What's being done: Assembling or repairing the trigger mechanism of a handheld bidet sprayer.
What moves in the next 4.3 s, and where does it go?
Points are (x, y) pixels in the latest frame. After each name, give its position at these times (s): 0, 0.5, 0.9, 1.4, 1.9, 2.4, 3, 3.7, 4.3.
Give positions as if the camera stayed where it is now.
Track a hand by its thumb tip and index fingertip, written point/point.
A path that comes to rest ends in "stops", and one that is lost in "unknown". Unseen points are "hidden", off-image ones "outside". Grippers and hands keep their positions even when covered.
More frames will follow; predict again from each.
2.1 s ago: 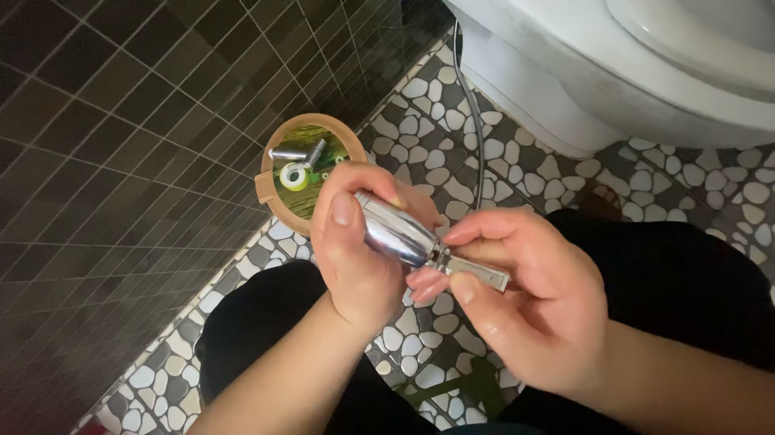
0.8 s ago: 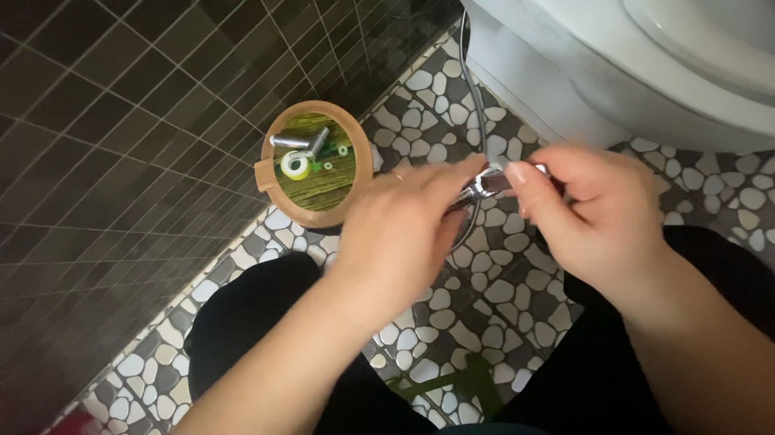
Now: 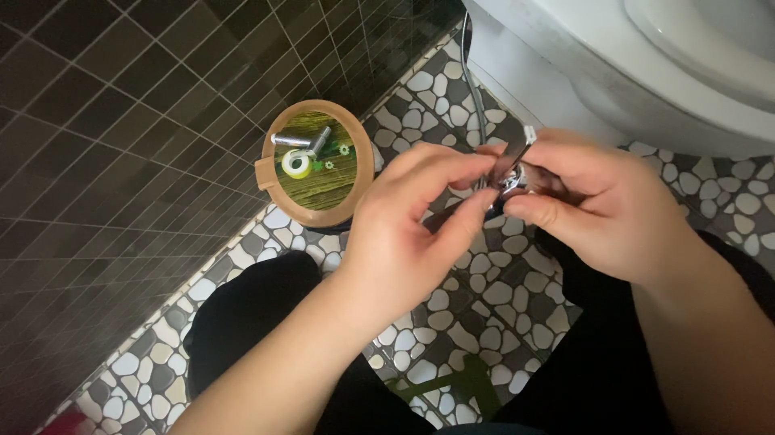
chrome bidet sprayer with lever: (509, 185) (514, 196) (511, 197) (509, 197) (520, 213) (528, 221) (523, 210) stops
left hand: (486, 204)/(490, 164) (493, 218)/(496, 171) (489, 220)/(491, 171) (490, 218)/(492, 171) (498, 241)/(503, 196) (512, 251)/(510, 224) (505, 237)/(492, 204) (493, 261)/(498, 245) (510, 263)/(504, 256)
right hand: (515, 212)/(490, 158) (514, 232)/(503, 175) (511, 230)/(507, 181) (510, 228)/(502, 182) (520, 242)/(514, 178) (517, 255)/(526, 195) (518, 241)/(517, 191) (519, 234)/(530, 197) (527, 229)/(540, 203)

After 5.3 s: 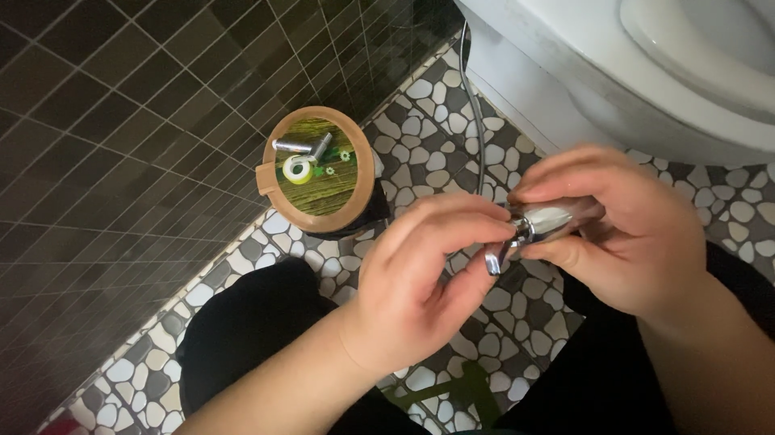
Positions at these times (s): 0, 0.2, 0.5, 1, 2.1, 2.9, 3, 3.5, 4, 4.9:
chrome bidet sprayer with lever: (535, 224) (537, 224) (537, 223) (537, 224) (527, 207) (457, 175) (460, 174) (468, 182) (463, 185) (453, 180)
left hand: (499, 260)/(502, 228) (499, 260)/(502, 231) (502, 260)/(502, 226) (500, 261)/(500, 227) (511, 254)/(522, 216) (476, 210)/(459, 195) (481, 210)/(467, 180) (451, 176)/(471, 180) (447, 182)/(463, 187) (428, 175)/(452, 197)
right hand: (524, 256)/(531, 195) (525, 257)/(533, 196) (526, 257)/(535, 194) (525, 255)/(533, 193) (545, 225)/(526, 180) (520, 211)/(535, 154) (518, 199)/(519, 184) (513, 214)/(517, 198) (508, 209)/(515, 201) (507, 214)/(488, 222)

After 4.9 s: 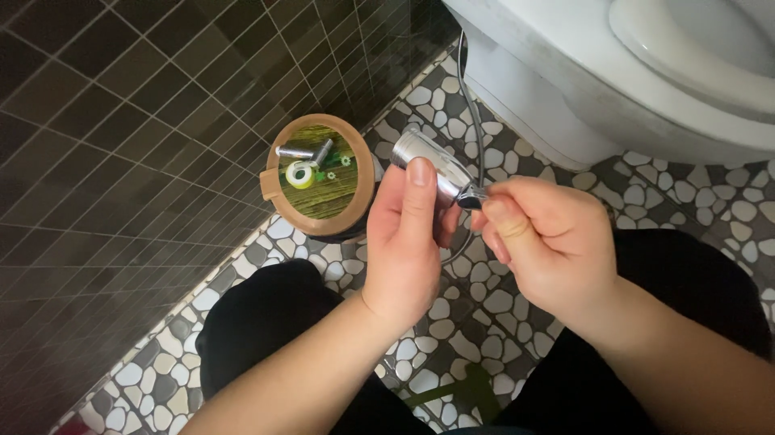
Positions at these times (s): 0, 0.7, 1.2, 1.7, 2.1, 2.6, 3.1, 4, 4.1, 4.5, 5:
chrome bidet sprayer with lever: (442, 175) (436, 166) (443, 166) (457, 170) (459, 168) (466, 168) (466, 167) (454, 165) (454, 165) (447, 167) (444, 175)
left hand: (417, 171)/(441, 192) (403, 166)/(435, 190) (417, 163)/(450, 177) (429, 166)/(461, 171) (435, 172)/(461, 165) (448, 179)/(457, 163) (449, 179)/(456, 164) (433, 170)/(444, 160) (434, 175)/(441, 164) (431, 180)/(431, 166) (412, 182)/(449, 168)
right hand: (494, 206)/(477, 215) (488, 194)/(462, 225) (479, 190)/(486, 149) (480, 192)/(479, 146) (478, 196)/(483, 147) (483, 195)/(503, 152) (482, 193)/(510, 149) (485, 187)/(485, 173) (484, 185)/(482, 172) (478, 192)/(471, 177) (475, 210)/(472, 182)

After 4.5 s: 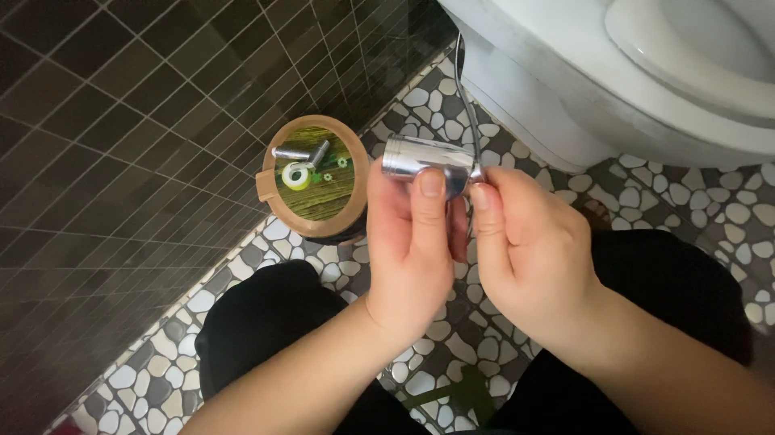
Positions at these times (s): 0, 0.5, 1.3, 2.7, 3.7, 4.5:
chrome bidet sprayer with lever: (448, 169) (445, 177) (495, 183) (486, 197) (483, 202) (467, 200)
left hand: (432, 182)/(432, 168) (413, 184)/(450, 170) (459, 199)/(471, 124) (448, 200)/(458, 165) (463, 203)/(453, 180) (432, 179)/(442, 173)
right hand: (479, 194)/(472, 179) (476, 213)/(473, 184) (500, 244)/(527, 214) (502, 216)/(531, 190) (504, 221)/(521, 181) (491, 208)/(500, 170)

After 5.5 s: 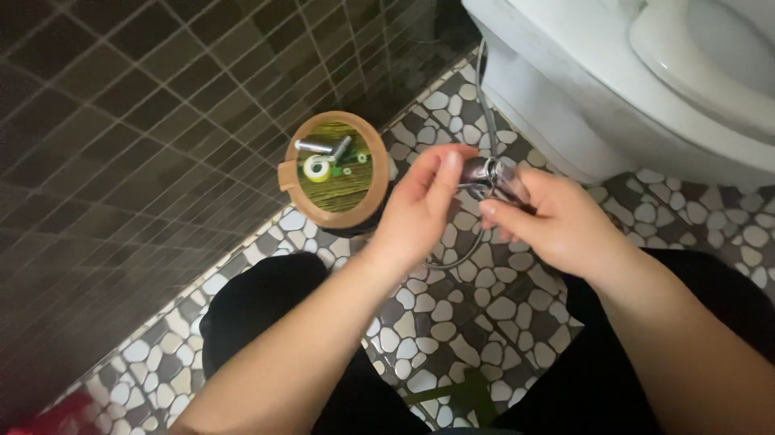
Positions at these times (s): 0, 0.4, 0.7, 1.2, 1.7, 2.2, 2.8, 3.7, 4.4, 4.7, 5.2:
chrome bidet sprayer with lever: (490, 178) (526, 145) (552, 135) (564, 128) (549, 137) (529, 141) (511, 152) (527, 172) (515, 192) (530, 175) (563, 167)
speckled chrome bidet sprayer: (327, 149) (327, 149) (352, 140) (351, 101) (519, 141) (469, 169) (451, 180) (455, 194) (450, 161) (444, 161) (441, 172)
left hand: (453, 161)/(473, 156) (327, 149)/(308, 150) (310, 136)/(295, 151) (319, 101)/(305, 112) (443, 125)/(441, 115) (464, 185)/(469, 149) (483, 186)/(466, 159) (476, 173)/(484, 153) (480, 192)/(490, 142) (485, 180)/(482, 133) (492, 185)/(486, 127)
right hand: (492, 210)/(488, 208) (518, 171)/(521, 161) (535, 159)/(538, 152) (542, 150)/(548, 146) (533, 166)/(554, 129) (562, 184)/(535, 137) (516, 210)/(506, 160) (550, 174)/(526, 193) (563, 212)/(520, 232) (604, 175)/(542, 153) (555, 194)/(593, 151)

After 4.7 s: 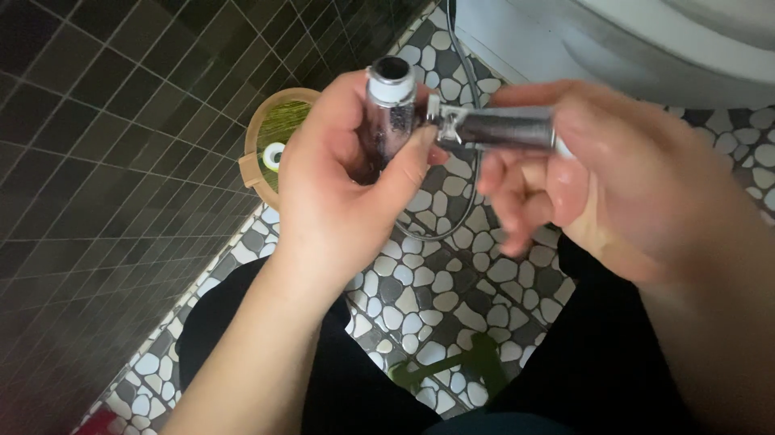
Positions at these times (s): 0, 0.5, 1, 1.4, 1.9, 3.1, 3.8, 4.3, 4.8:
chrome bidet sprayer with lever: (478, 128) (510, 112) (527, 135) (539, 135) (551, 118) (540, 132) (547, 123) (552, 105) (557, 93)
speckled chrome bidet sprayer: (391, 127) (389, 137) (395, 161) (397, 160) (399, 151) (394, 177) (394, 158) (396, 144) (450, 160)
left hand: (428, 142)/(414, 87) (434, 146)/(412, 78) (441, 149)/(428, 99) (448, 157)/(427, 99) (448, 163)/(419, 97) (456, 189)/(413, 100) (448, 172)/(412, 90) (445, 152)/(425, 76) (467, 172)/(462, 104)
right hand: (563, 114)/(490, 101) (509, 145)/(542, 88) (511, 165)/(564, 107) (520, 167)/(568, 110) (545, 143)/(540, 111) (539, 151)/(540, 105) (543, 148)/(540, 104) (555, 126)/(539, 94) (545, 128)/(598, 59)

